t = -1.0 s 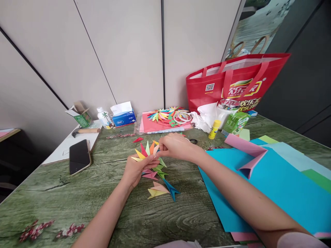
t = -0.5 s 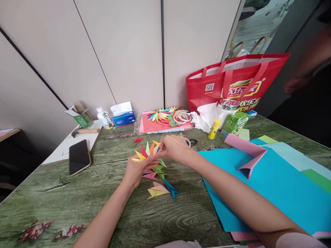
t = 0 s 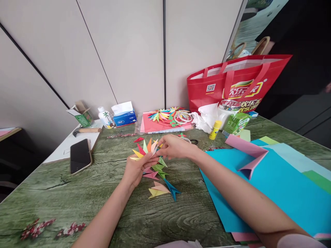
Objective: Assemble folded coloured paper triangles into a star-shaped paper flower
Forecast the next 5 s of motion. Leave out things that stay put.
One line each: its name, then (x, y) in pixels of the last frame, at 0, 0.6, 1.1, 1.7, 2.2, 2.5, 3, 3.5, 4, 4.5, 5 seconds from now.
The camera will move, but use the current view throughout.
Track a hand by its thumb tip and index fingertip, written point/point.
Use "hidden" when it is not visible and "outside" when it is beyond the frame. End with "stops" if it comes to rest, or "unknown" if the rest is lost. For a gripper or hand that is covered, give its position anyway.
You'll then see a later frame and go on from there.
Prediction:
multicoloured paper flower: (145, 151) (147, 155) (163, 175) (163, 177) (164, 178) (164, 179) (152, 171) (137, 150) stops
left hand: (154, 154)/(155, 154) (154, 157)/(153, 160) (154, 177)/(164, 169) (154, 176)/(164, 173) (163, 177)/(164, 174) (164, 176)/(165, 175) (152, 170)/(156, 163) (146, 151)/(145, 151) stops
right hand: (157, 154)/(159, 151) (166, 161)/(159, 153) (169, 161)/(164, 159) (174, 167)/(169, 165) (167, 168)/(163, 167) (165, 168)/(161, 167) (165, 162)/(161, 157) (152, 152)/(153, 150) (152, 157)/(154, 156) (148, 150)/(151, 145) (149, 149)/(152, 144)

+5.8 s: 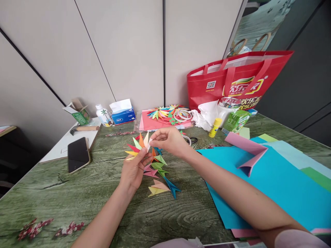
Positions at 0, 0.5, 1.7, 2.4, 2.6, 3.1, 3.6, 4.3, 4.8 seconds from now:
multicoloured paper flower: (139, 147) (138, 147) (136, 147) (135, 147) (135, 147) (136, 147) (137, 147) (137, 147) (159, 177)
left hand: (147, 149)/(146, 149) (145, 149)/(145, 149) (143, 148)/(143, 148) (142, 147)/(141, 147) (142, 147)/(142, 147) (144, 148)/(143, 147) (145, 149)/(143, 148) (146, 149)/(145, 149) (152, 176)/(161, 170)
right hand: (148, 145)/(151, 141) (149, 146)/(151, 142) (148, 148)/(150, 145) (148, 147)/(149, 141) (147, 148)/(150, 142) (147, 147)/(149, 142) (147, 147)/(150, 142) (149, 142)/(150, 141) (164, 160)/(161, 162)

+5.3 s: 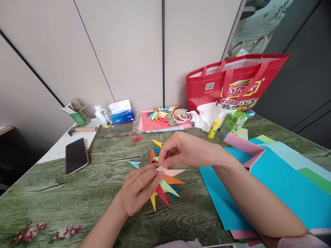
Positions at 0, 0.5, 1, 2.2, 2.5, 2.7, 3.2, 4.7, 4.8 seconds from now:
multicoloured paper flower: (164, 182) (163, 182) (166, 183) (161, 178) (161, 178) (161, 175) (135, 149) (141, 152) (142, 152)
left hand: (157, 180)/(162, 174) (156, 179)/(162, 175) (153, 186)/(166, 178) (152, 179)/(161, 171) (152, 178)/(161, 173) (152, 180)/(162, 174) (145, 151)/(144, 152) (147, 153)/(149, 153) (147, 153)/(149, 152)
right hand: (165, 165)/(162, 170) (163, 167)/(162, 173) (162, 170)/(158, 172) (160, 168)/(159, 168) (160, 168)/(157, 169) (165, 161)/(164, 168) (152, 154)/(150, 150) (151, 152)/(148, 155) (151, 152)/(149, 155)

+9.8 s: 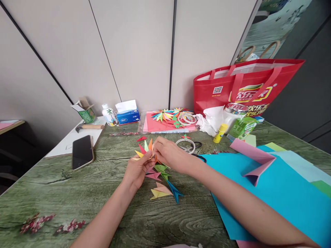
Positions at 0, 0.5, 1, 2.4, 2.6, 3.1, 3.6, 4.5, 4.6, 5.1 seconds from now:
right hand: (156, 153)/(156, 156) (157, 152)/(158, 156) (155, 150)/(153, 153) (154, 150)/(152, 152) (154, 151)/(153, 152) (154, 150)/(151, 151) (157, 151)/(156, 155) stops

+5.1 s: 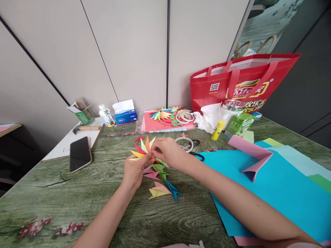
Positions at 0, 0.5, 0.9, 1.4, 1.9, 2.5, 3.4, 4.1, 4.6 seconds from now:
white tape backing strip: hidden hidden hidden (154, 145) (152, 152) (151, 158) (183, 216) stops
left hand: (153, 154)/(150, 152) (152, 153)/(149, 151) (152, 153)/(149, 151) (151, 153)/(150, 151) (148, 152)/(148, 151) (145, 148)/(145, 152) (148, 151)/(150, 150) (150, 152)/(149, 150) (146, 149)/(145, 148)
right hand: (154, 152)/(154, 155) (154, 151)/(154, 153) (155, 152)/(154, 153) (159, 144)/(158, 146) (157, 154)/(158, 158) (157, 159)/(156, 162) (151, 148)/(152, 145) (152, 151)/(152, 148) (153, 148)/(151, 139)

